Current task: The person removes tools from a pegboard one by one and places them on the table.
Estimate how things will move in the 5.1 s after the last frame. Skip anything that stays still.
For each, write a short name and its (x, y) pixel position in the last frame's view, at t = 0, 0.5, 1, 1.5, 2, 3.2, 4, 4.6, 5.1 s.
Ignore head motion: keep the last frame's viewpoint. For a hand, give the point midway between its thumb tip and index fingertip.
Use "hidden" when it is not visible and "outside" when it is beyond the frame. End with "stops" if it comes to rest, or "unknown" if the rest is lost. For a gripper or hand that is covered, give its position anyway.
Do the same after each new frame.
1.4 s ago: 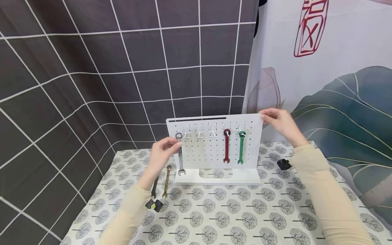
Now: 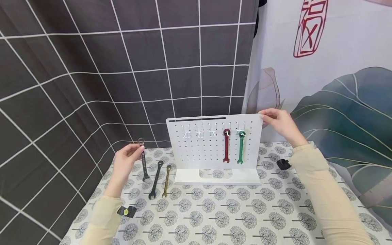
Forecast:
silver wrench: (143, 161) (141, 165) (141, 170) (144, 173) (146, 173) (148, 175) stops
left hand: (145, 147) (144, 152) (145, 156) (148, 159) (151, 159) (154, 165) (153, 167) (151, 163) (157, 152)

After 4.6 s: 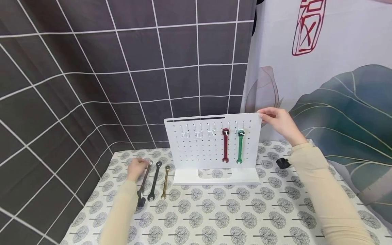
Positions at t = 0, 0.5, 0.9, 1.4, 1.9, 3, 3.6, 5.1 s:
left hand: (149, 163) (155, 153) (166, 148) (184, 147) (200, 147) (225, 144) (228, 143) (231, 142)

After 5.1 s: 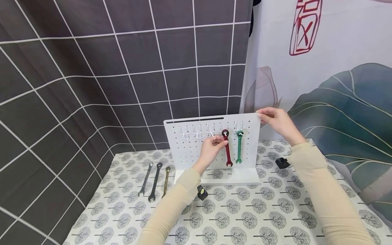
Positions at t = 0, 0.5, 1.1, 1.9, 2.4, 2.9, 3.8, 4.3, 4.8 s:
red wrench: (227, 148) (228, 150) (227, 152) (213, 152) (191, 151) (165, 154) (131, 160) (129, 164) (131, 170)
left hand: (231, 142) (231, 143) (231, 146) (216, 144) (193, 143) (165, 145) (131, 149) (131, 152) (136, 157)

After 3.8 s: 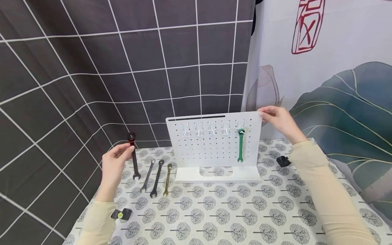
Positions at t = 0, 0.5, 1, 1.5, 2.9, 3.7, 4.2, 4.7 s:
red wrench: (134, 157) (132, 160) (133, 166) (137, 171) (138, 173) stops
left hand: (134, 146) (134, 149) (139, 154) (140, 160) (143, 163) (143, 166) stops

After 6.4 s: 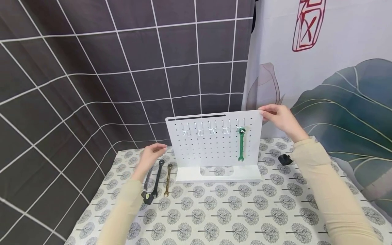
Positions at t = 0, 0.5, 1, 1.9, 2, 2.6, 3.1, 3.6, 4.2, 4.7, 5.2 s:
left hand: (169, 148) (186, 145) (202, 142) (227, 142) (230, 142) (241, 140) (247, 139) (251, 141) (252, 141) (253, 142) (254, 146)

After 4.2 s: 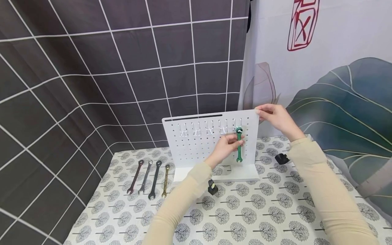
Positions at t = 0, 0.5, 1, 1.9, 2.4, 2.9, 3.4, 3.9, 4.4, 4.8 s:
green wrench: (239, 145) (241, 145) (241, 148) (232, 150) (221, 150) (204, 147) (182, 143) (158, 142) (134, 143) (124, 145)
left hand: (249, 141) (250, 142) (251, 145) (242, 148) (229, 149) (213, 141) (190, 140) (164, 137) (138, 134) (127, 135)

